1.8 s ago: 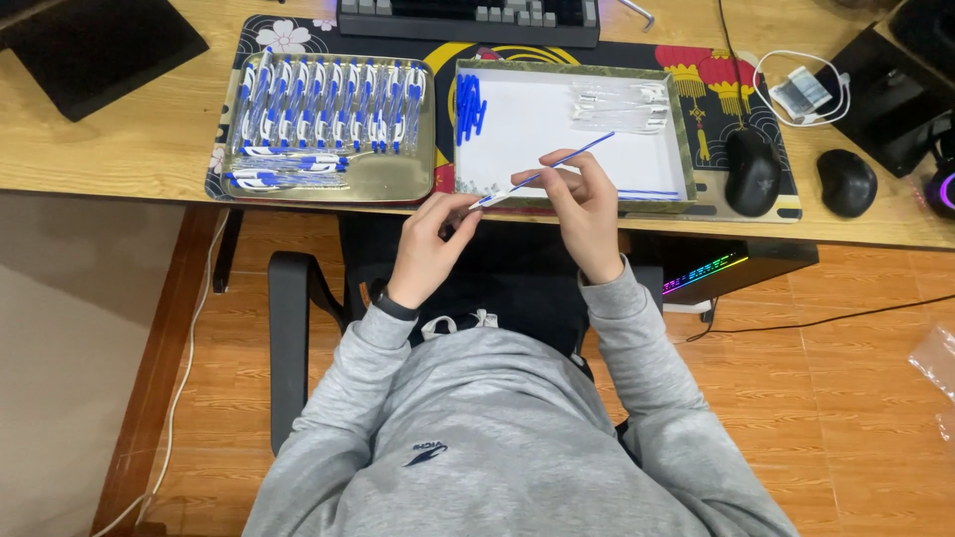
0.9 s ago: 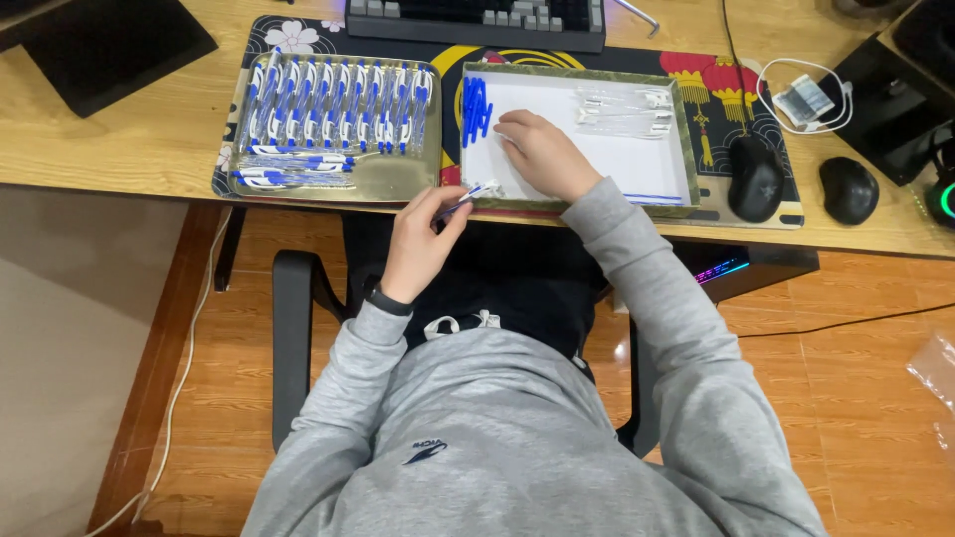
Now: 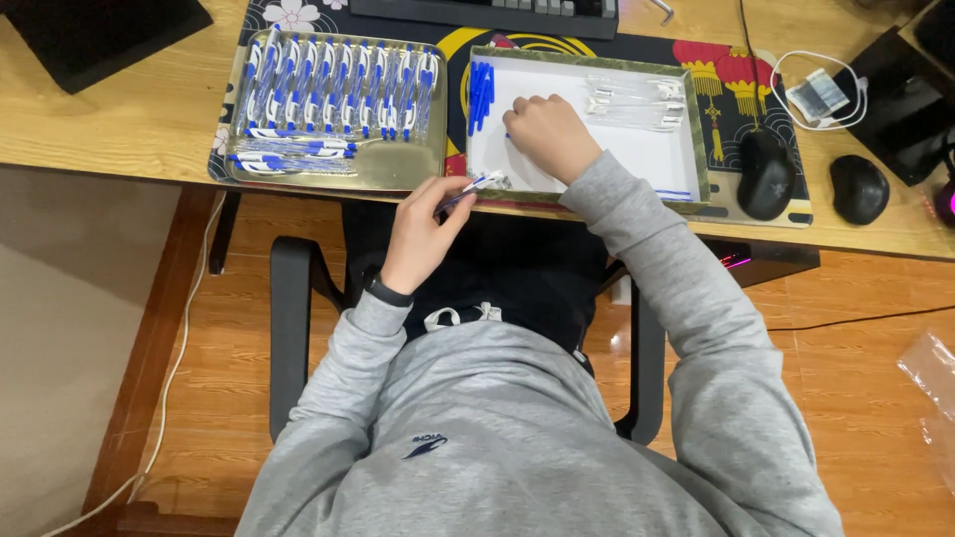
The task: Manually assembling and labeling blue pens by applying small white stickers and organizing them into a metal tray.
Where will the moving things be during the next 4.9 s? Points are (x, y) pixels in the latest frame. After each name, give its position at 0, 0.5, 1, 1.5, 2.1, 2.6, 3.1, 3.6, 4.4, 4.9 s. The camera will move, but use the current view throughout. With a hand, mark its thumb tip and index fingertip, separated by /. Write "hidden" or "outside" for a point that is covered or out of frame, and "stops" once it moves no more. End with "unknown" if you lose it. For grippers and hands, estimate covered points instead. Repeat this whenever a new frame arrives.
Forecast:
clear pen barrel with white clip: (466, 191) (464, 199) (498, 217) (501, 225) stops
blue pen plunger: (509, 133) (570, 138) (599, 192) (572, 205) (566, 208) (560, 208) (552, 213) (546, 216) (538, 218) (531, 221)
left hand: (471, 199)/(473, 185) (475, 205)/(479, 189) (502, 224)/(507, 209) (506, 231)/(514, 214) stops
right hand: (525, 129)/(521, 127) (571, 138)/(574, 104) (600, 192)/(605, 176) (580, 202)/(579, 188) (562, 207)/(567, 195) (555, 208)/(560, 196) (545, 212)/(549, 200) (542, 217)/(544, 207) (554, 213)/(553, 207) (545, 218)/(547, 212)

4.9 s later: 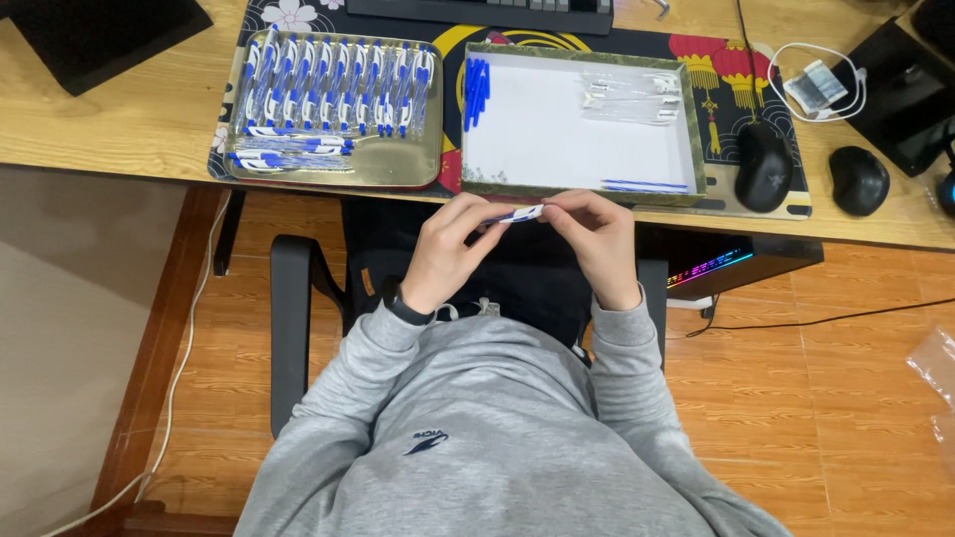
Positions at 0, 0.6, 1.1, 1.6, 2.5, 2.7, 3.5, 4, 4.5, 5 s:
left hand: (505, 222)/(515, 208) (502, 220)/(514, 208) (500, 219)/(509, 208) (501, 220)/(509, 209) (503, 217)/(511, 207) (504, 218)/(511, 207) (502, 214)/(510, 200) (499, 213)/(507, 203) (493, 216)/(496, 205) (488, 221)/(494, 206)
right hand: (543, 210)/(545, 204) (542, 211)/(542, 210) (549, 206)/(527, 202) (555, 200)/(514, 207) (548, 199)/(519, 206) (549, 199)/(518, 207) (559, 189)/(517, 190) (556, 189)/(513, 196) (553, 194)/(519, 201) (545, 196)/(514, 206)

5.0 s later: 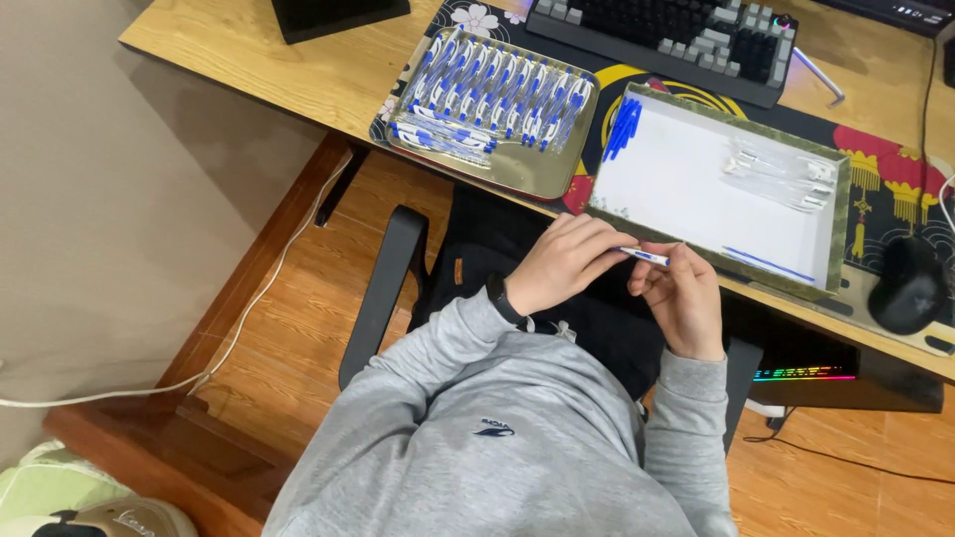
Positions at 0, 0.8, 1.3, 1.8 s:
clear pen barrel with white clip: (624, 249) (558, 171) (513, 161) (452, 90)
blue pen plunger: (648, 257) (574, 158) (515, 135) (469, 75)
left hand: (622, 253)/(633, 241) (563, 177)/(562, 161) (524, 145)/(522, 134) (442, 107)/(444, 97)

